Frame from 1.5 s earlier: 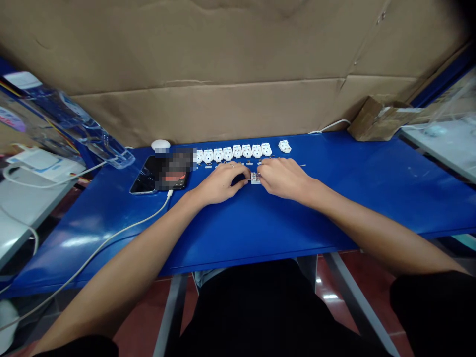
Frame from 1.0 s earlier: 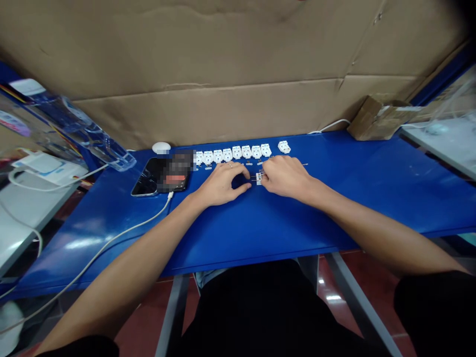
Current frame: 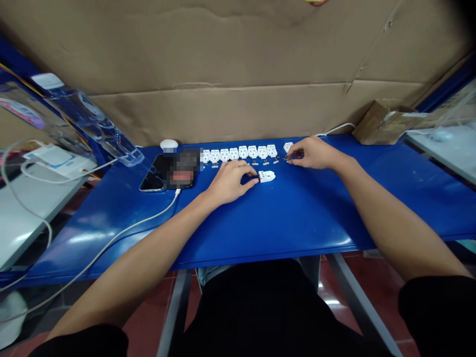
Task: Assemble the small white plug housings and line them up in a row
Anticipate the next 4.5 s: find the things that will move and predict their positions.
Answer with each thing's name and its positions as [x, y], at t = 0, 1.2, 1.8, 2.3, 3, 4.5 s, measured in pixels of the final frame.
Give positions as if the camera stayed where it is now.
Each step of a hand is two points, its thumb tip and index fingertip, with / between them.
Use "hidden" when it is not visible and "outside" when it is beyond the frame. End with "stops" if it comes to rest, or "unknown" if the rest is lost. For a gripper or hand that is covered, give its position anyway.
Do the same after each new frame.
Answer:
small purple-handled screwdriver: hidden hidden hidden hidden [289, 166] [270, 178]
right hand: [290, 161]/[287, 163] [291, 163]/[284, 166] [290, 162]/[284, 164] [290, 164]/[285, 167] [290, 164]/[287, 169] [265, 180]/[257, 176]

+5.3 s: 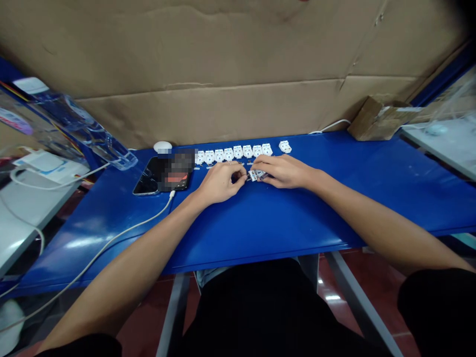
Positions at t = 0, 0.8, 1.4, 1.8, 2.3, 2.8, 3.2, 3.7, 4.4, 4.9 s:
small purple-handled screwdriver: [265, 176] [265, 177] [268, 177] [268, 175] [270, 178] [272, 179] stops

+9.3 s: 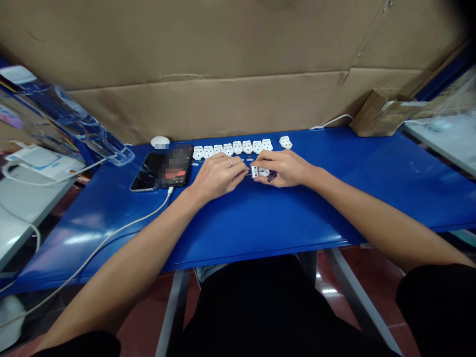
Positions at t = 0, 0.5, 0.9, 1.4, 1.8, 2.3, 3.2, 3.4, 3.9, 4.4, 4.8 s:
small white plug housing: [260, 172] [261, 171] [261, 172] [261, 171] [261, 169] [259, 171] [259, 167] [258, 167] [261, 163] stops
left hand: [245, 169]/[244, 173] [246, 170]/[246, 169] [250, 175]/[250, 171] [249, 174]/[248, 173] [248, 172]/[249, 170] [246, 169]/[246, 177] [249, 169]/[251, 179] [247, 171]/[250, 178] [250, 167]/[250, 171] stops
right hand: [257, 176]/[252, 169] [259, 174]/[254, 167] [260, 174]/[254, 167] [259, 173]/[252, 166] [260, 172]/[252, 164] [257, 174]/[251, 167] [258, 171]/[251, 160] stops

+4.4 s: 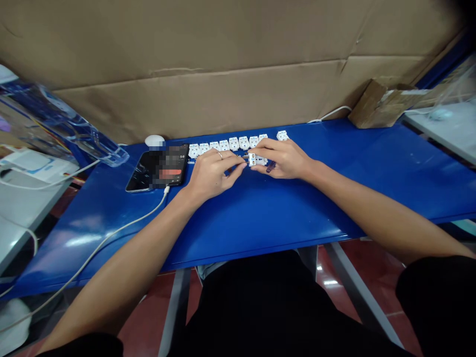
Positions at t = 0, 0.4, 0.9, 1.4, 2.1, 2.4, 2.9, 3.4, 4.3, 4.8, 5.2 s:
small white plug housing: [257, 160] [256, 158] [258, 157] [257, 165] [258, 163] [280, 136] [277, 138] [275, 140] hidden hidden hidden
small white plug housing: [282, 136] [282, 136] [282, 136] [282, 136] [282, 136] [282, 136] [283, 137] [284, 137] [242, 176] stops
small purple-handled screwdriver: [271, 167] [271, 166] [272, 165] [270, 170] [273, 163] [288, 131] [288, 129] [288, 127] [263, 145] [256, 146] [257, 146]
left hand: [244, 164]/[245, 165] [243, 162]/[244, 167] [245, 156]/[243, 166] [242, 165]/[245, 164] [242, 163]/[244, 159] [240, 163]/[244, 158] [241, 161]/[246, 160] [242, 161]/[247, 162] [244, 181]/[250, 152] [246, 181]/[248, 172] [247, 181]/[247, 174]
right hand: [254, 168]/[249, 155] [252, 169]/[246, 156] [254, 165]/[248, 152] [255, 171]/[247, 161] [255, 172]/[246, 158] [272, 142]/[275, 135] [267, 138]/[274, 126] [285, 137]/[277, 128] [251, 153]/[245, 154] [250, 145]/[256, 138] [251, 144]/[258, 136]

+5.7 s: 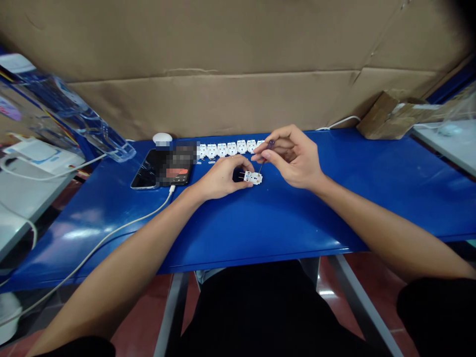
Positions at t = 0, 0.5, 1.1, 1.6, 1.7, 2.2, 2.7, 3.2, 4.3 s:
right hand: [263, 153]/[266, 145] [263, 155]/[264, 144] [258, 156]/[265, 147] [262, 154]/[266, 144] [262, 154]/[266, 144] [260, 153]/[266, 144] [259, 151]/[251, 139] [257, 154]/[252, 138] [259, 157]/[254, 134]

